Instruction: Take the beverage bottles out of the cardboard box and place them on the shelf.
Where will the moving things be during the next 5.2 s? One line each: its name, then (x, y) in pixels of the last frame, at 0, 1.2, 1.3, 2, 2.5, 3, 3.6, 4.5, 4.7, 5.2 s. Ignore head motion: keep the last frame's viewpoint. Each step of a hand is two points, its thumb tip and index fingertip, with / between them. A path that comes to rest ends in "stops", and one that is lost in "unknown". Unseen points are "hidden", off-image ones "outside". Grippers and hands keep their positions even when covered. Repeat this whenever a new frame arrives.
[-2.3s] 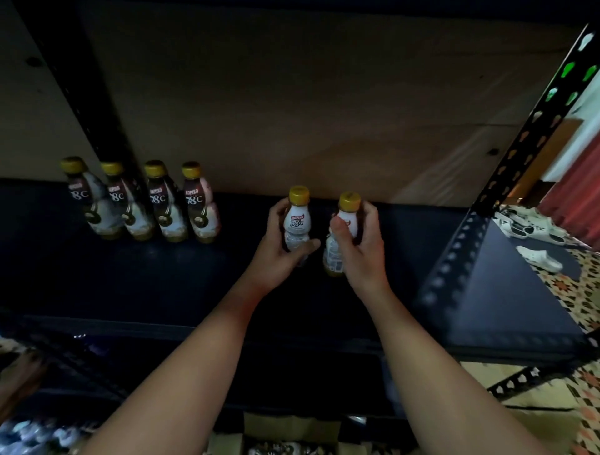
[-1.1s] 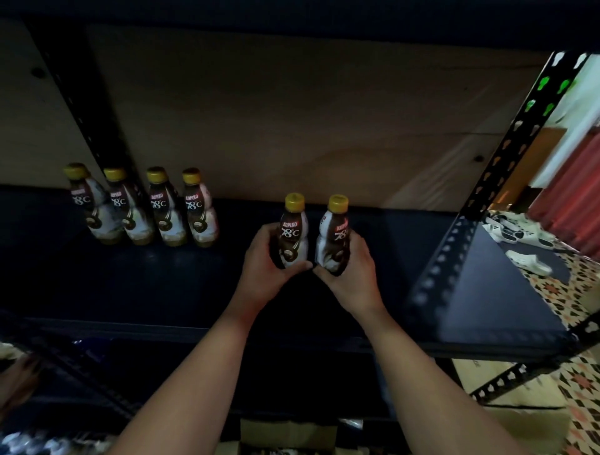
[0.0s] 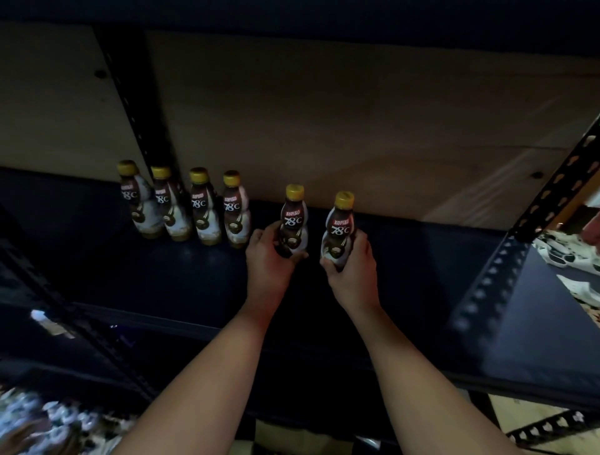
yellow-capped Kopiko coffee bottle: (293, 223) (268, 214) stops
yellow-capped Kopiko coffee bottle: (338, 232) (302, 218) stops
left hand: (305, 257)/(285, 225) (279, 243)/(264, 234) (279, 242)/(264, 233) (278, 243)/(264, 234) (278, 242)/(263, 233) (277, 241)/(263, 230) (269, 316)/(266, 318) outside outside outside
right hand: (324, 262)/(345, 237) (291, 247)/(314, 219) (290, 247)/(313, 219) (291, 246)/(314, 216) (290, 246)/(316, 217) (288, 247)/(317, 216) (301, 320)/(314, 303) outside outside outside

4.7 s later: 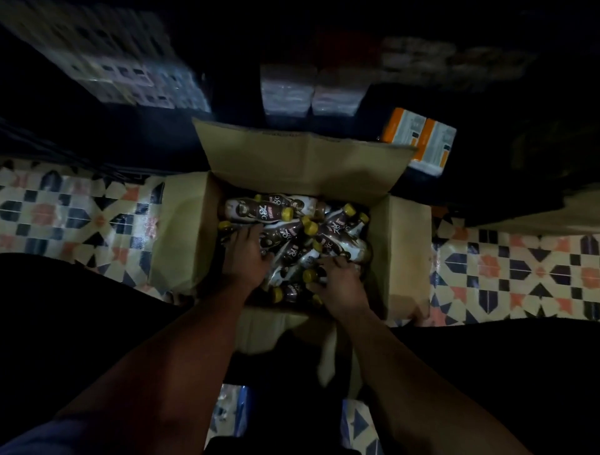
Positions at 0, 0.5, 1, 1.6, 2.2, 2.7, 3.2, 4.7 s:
yellow-capped Kopiko coffee bottle: (277, 235) (278, 234) (286, 261) (293, 235) hidden hidden hidden hidden
yellow-capped Kopiko coffee bottle: (324, 279) (324, 278) (340, 277) (340, 249) hidden hidden hidden hidden
left hand: (270, 256)/(260, 230) (284, 256)/(270, 228) (301, 284)/(285, 245) (312, 248)/(301, 225) unknown
right hand: (310, 285)/(321, 259) (322, 280)/(314, 261) (323, 278)/(325, 256) (354, 215)/(345, 215) unknown

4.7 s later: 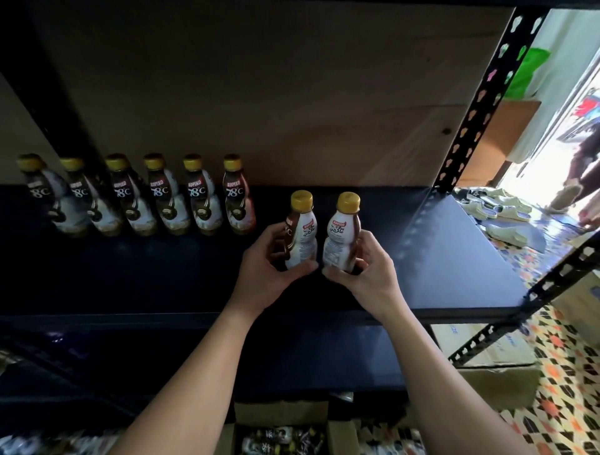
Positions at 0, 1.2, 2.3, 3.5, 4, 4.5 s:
yellow-capped Kopiko coffee bottle: (300, 235) (294, 234) (272, 197) stops
yellow-capped Kopiko coffee bottle: (341, 235) (339, 236) (330, 218) (306, 196) stops
left hand: (314, 265)/(297, 228) (315, 266)/(286, 230) (286, 211)/(278, 215) (282, 220)/(269, 210) stops
right hand: (325, 271)/(341, 240) (315, 272)/(347, 229) (321, 251)/(337, 212) (296, 230)/(325, 190) stops

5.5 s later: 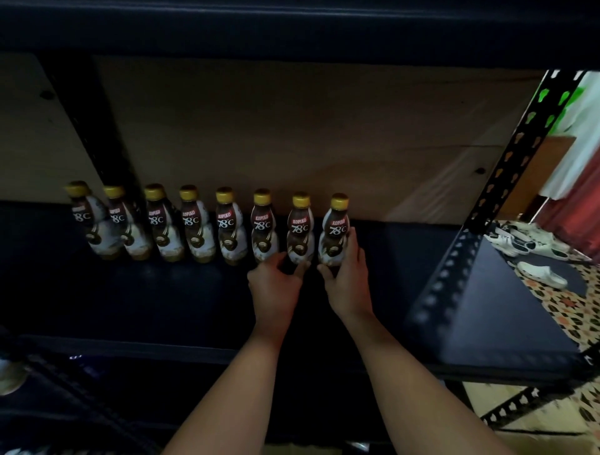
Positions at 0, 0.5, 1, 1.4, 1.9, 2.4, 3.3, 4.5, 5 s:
yellow-capped Kopiko coffee bottle: hidden hidden hidden outside outside outside outside (289, 323) (293, 290)
yellow-capped Kopiko coffee bottle: hidden hidden hidden outside outside outside outside (340, 335) (345, 313)
left hand: (306, 260)/(295, 256) (285, 354)/(281, 359) outside outside outside outside outside (321, 322)/(304, 304) (320, 294)/(306, 273)
right hand: (322, 268)/(354, 229) (309, 359)/(316, 354) outside outside outside outside outside (314, 342)/(325, 320) (321, 313)/(332, 291)

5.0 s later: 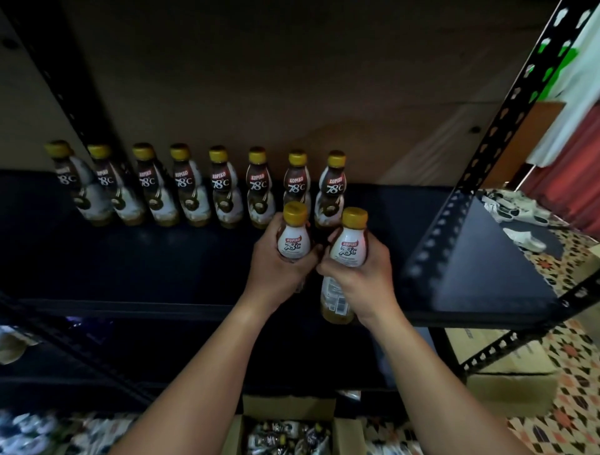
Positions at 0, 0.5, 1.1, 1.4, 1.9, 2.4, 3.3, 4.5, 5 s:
yellow-capped Kopiko coffee bottle: (293, 246) (294, 236) (294, 235) (296, 234) (301, 233) (308, 231) (379, 199) (365, 197) (365, 198)
yellow-capped Kopiko coffee bottle: (344, 265) (345, 239) (344, 238) (345, 236) (343, 234) (350, 232) (418, 206) (399, 199) (399, 199)
left hand: (319, 250)/(305, 230) (321, 240)/(304, 215) (306, 265)/(290, 229) (316, 262)/(288, 224) (310, 265)/(299, 230) (318, 261)/(300, 229) (382, 222)/(375, 203) (370, 218)/(356, 205) (368, 220)/(357, 208)
right hand: (320, 266)/(332, 245) (322, 248)/(332, 229) (329, 274)/(340, 242) (323, 270)/(344, 230) (316, 267)/(347, 230) (332, 264)/(353, 227) (400, 233)/(420, 201) (387, 231)/(414, 191) (388, 231)/(417, 188)

